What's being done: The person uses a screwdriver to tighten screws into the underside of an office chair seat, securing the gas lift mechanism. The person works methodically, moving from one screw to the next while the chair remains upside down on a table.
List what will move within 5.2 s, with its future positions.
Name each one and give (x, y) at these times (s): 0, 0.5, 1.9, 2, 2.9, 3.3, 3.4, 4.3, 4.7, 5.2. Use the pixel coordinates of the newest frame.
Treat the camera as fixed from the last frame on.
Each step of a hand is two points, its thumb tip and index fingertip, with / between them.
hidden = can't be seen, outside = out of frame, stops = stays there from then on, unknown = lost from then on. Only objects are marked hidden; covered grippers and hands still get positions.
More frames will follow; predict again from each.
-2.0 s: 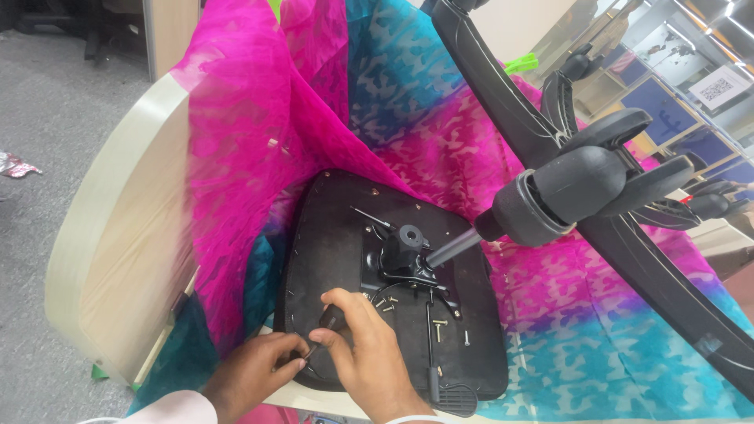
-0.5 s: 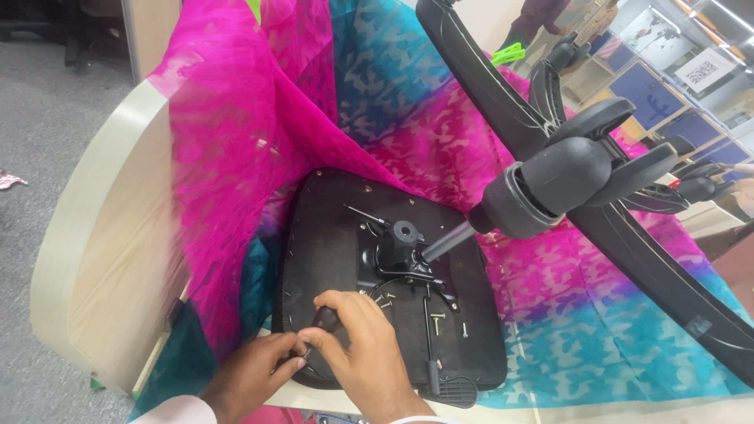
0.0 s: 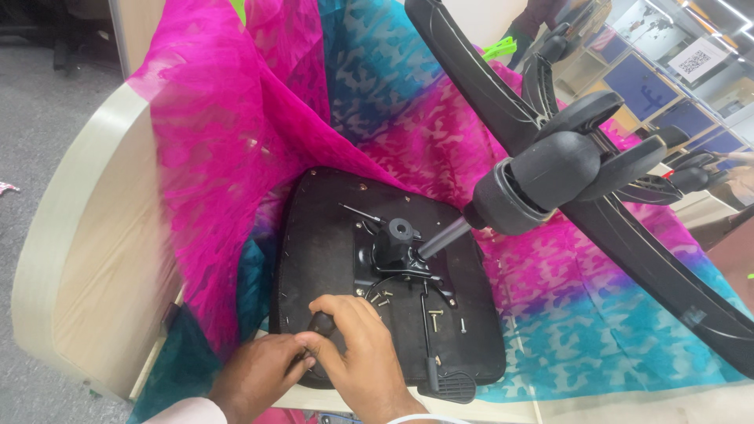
left hand: (311, 362)/(309, 347) (308, 357)/(303, 345) (307, 362)/(307, 346) (308, 366)/(306, 352) (307, 372)/(305, 358) (307, 369)/(304, 354) (307, 369)/(308, 351) (308, 370)/(306, 353) (302, 372)/(305, 355) (294, 366)/(299, 353)
right hand: (302, 337)/(317, 309) (303, 339)/(315, 310) (304, 333)/(321, 294) (309, 326)/(319, 294) (307, 343)/(308, 320) (317, 333)/(314, 310) (320, 326)/(318, 305) (327, 320)/(315, 298) (322, 324)/(312, 294) (313, 334)/(303, 310)

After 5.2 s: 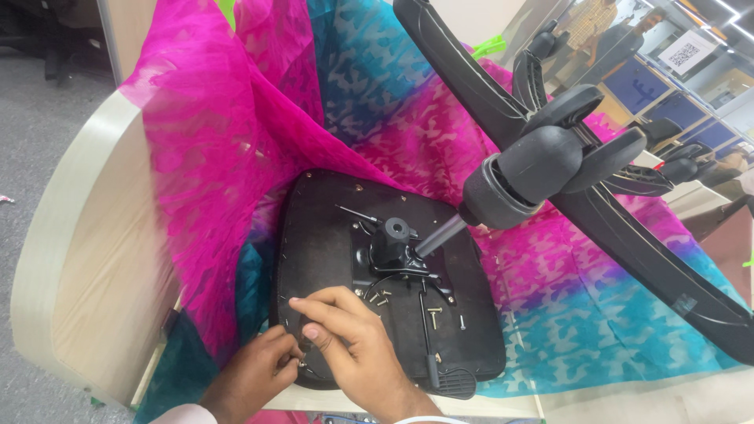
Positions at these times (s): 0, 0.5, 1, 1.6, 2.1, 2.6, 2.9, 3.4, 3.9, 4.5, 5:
right hand: (307, 331)/(296, 308) (307, 328)/(295, 316) (300, 335)/(297, 316) (300, 335)/(289, 318) (314, 324)/(302, 306) (308, 327)/(297, 308) (314, 323)/(301, 297) (294, 342)/(290, 325) (309, 318)/(297, 291) (310, 316)/(298, 292) (302, 329)/(288, 307)

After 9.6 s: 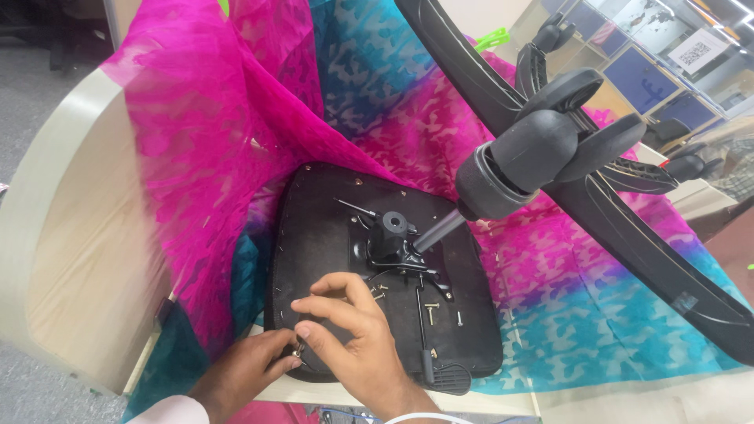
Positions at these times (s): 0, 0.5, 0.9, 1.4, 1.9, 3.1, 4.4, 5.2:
right hand: (303, 326)/(297, 304) (311, 316)/(300, 290) (316, 313)/(302, 290) (303, 327)/(293, 305) (310, 320)/(298, 294) (299, 325)/(293, 301) (295, 337)/(292, 311) (310, 318)/(298, 292)

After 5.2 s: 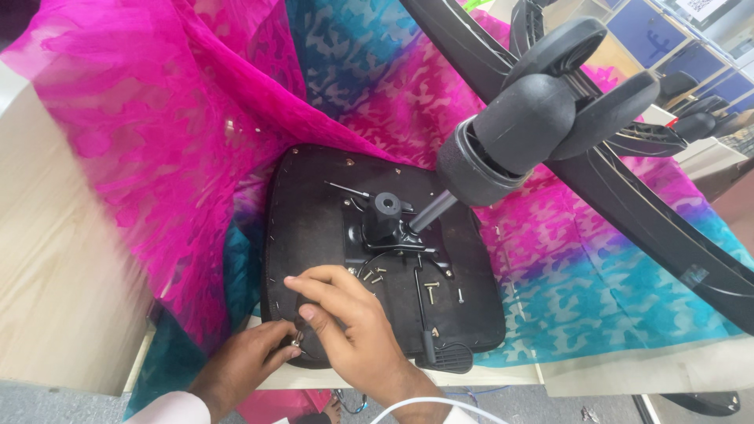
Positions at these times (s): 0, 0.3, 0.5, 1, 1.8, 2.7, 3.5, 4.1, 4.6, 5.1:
right hand: (304, 311)/(291, 286) (305, 310)/(290, 283) (299, 316)/(294, 292) (307, 310)/(293, 285) (314, 309)/(299, 304) (289, 310)/(281, 290) (297, 306)/(282, 286) (295, 312)/(283, 285) (302, 319)/(305, 291) (309, 308)/(296, 280)

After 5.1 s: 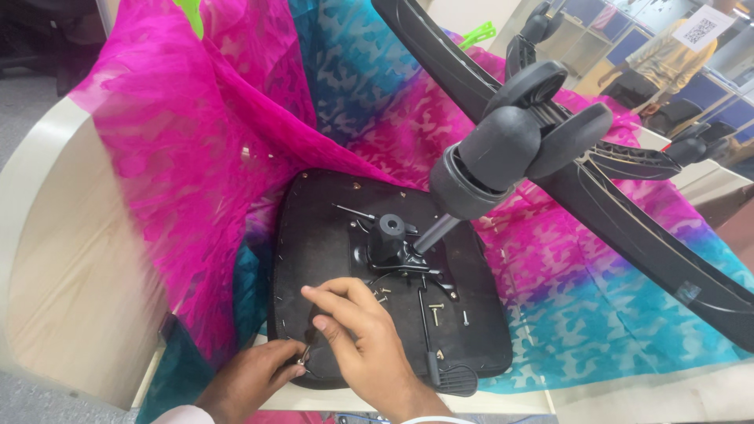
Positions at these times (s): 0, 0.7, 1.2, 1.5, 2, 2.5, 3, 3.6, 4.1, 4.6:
silver screw: (300, 362) (301, 359) (301, 358) (301, 355) (301, 356) (301, 354) (300, 350) stops
left hand: (302, 370)/(305, 350) (304, 369)/(305, 346) (304, 369)/(304, 350) (304, 366)/(304, 348) (304, 366)/(303, 349) (304, 363)/(308, 344) (295, 356)/(305, 338) (291, 351)/(299, 337) stops
right hand: (318, 323)/(306, 296) (316, 321)/(302, 296) (307, 327)/(301, 305) (304, 331)/(297, 307) (311, 323)/(294, 301) (301, 336)/(296, 310) (304, 334)/(298, 304) (307, 326)/(295, 301) (303, 336)/(295, 311) (304, 333)/(292, 312)

